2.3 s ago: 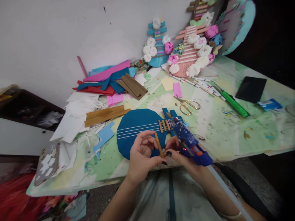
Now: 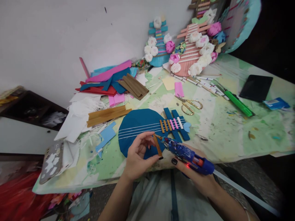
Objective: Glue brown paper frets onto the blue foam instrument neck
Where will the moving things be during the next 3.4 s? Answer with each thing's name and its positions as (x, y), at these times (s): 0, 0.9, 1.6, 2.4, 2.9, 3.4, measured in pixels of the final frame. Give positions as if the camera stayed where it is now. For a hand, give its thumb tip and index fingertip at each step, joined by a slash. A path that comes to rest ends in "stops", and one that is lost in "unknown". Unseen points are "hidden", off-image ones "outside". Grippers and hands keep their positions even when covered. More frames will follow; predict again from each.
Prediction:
small brown paper fret strip: (157, 145) (156, 143) (152, 141) (149, 138) (148, 138) (156, 143)
blue hot glue gun: (188, 157) (188, 160) (189, 163) (189, 165) (189, 166) (191, 160)
left hand: (160, 155)/(153, 133) (160, 155)/(150, 132) (157, 151)/(147, 128) (156, 147)/(142, 126) (156, 148)/(142, 126) (161, 156)/(151, 131)

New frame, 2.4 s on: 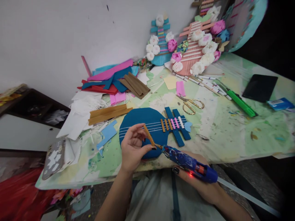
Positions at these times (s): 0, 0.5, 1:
small brown paper fret strip: (149, 136) (149, 136) (156, 142)
left hand: (156, 146)/(143, 125) (156, 146)/(142, 125) (162, 155)/(152, 129)
right hand: (177, 167)/(185, 176) (177, 167)/(182, 175) (177, 160)/(183, 166)

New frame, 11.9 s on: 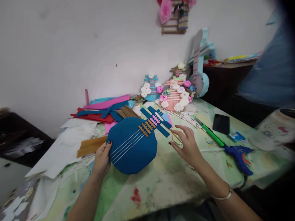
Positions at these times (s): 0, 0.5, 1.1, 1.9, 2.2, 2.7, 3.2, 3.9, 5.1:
blue foam lute-shaped instrument: (137, 139) (133, 134) (137, 129) (137, 125) (137, 125) (135, 126) (132, 125) (140, 125) (136, 125)
small brown paper fret strip: (143, 131) (140, 124) (141, 122) (138, 123) (138, 123) (136, 123) (133, 121) hidden (138, 118)
left hand: (114, 141)/(117, 140) (114, 144)/(116, 139) (125, 145)/(123, 138) (124, 147)/(119, 139) (123, 146)/(119, 139) (124, 146)/(119, 138) (123, 145)/(118, 137) (130, 147)/(126, 139) (128, 146)/(124, 140)
right hand: (171, 141)/(171, 132) (155, 119)/(152, 117) (163, 106)/(160, 108) (152, 111)/(151, 110) (155, 114)/(154, 109) (179, 98)/(182, 94) (200, 93)/(204, 88) (141, 123)/(136, 124) (172, 99)/(176, 100)

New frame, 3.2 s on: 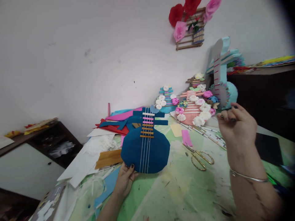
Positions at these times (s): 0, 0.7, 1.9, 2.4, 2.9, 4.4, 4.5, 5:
blue foam lute-shaped instrument: (146, 144) (155, 146) (151, 144) (140, 138) (140, 138) (161, 128) stops
small brown paper fret strip: (147, 137) hidden (152, 135) (139, 130) (140, 130) hidden hidden hidden
left hand: (136, 164)/(132, 153) (143, 168)/(139, 157) (141, 166)/(138, 157) (134, 162)/(130, 155) (134, 162)/(130, 154) (155, 134)/(156, 133) (155, 136)/(156, 136) (128, 159)/(127, 158)
right hand: (227, 111)/(232, 105) (155, 142)/(150, 142) (190, 122)/(195, 122) (153, 154)/(152, 155) (151, 153)/(150, 157) (218, 117)/(225, 116) (218, 117)/(225, 117) (205, 130)/(207, 124)

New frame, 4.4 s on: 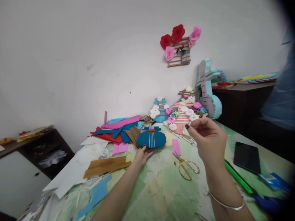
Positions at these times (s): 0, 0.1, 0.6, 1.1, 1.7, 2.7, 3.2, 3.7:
golden-brown crepe paper sheet: (106, 166) (106, 166) (106, 166) (114, 164) (133, 146) (144, 191) (143, 188) (144, 183)
left hand: (146, 143)/(147, 142) (145, 145)/(147, 145) (117, 167)/(116, 167) (108, 160)/(108, 155) (119, 160)/(122, 159) (138, 183)/(142, 176) (132, 177)/(134, 173) (132, 174)/(135, 171)
right hand: (188, 127)/(192, 127) (188, 128)/(192, 127) (174, 138)/(174, 133) (156, 159)/(152, 158) (159, 167)/(156, 154) (170, 178)/(163, 179) (171, 177)/(166, 178) (164, 186)/(161, 184)

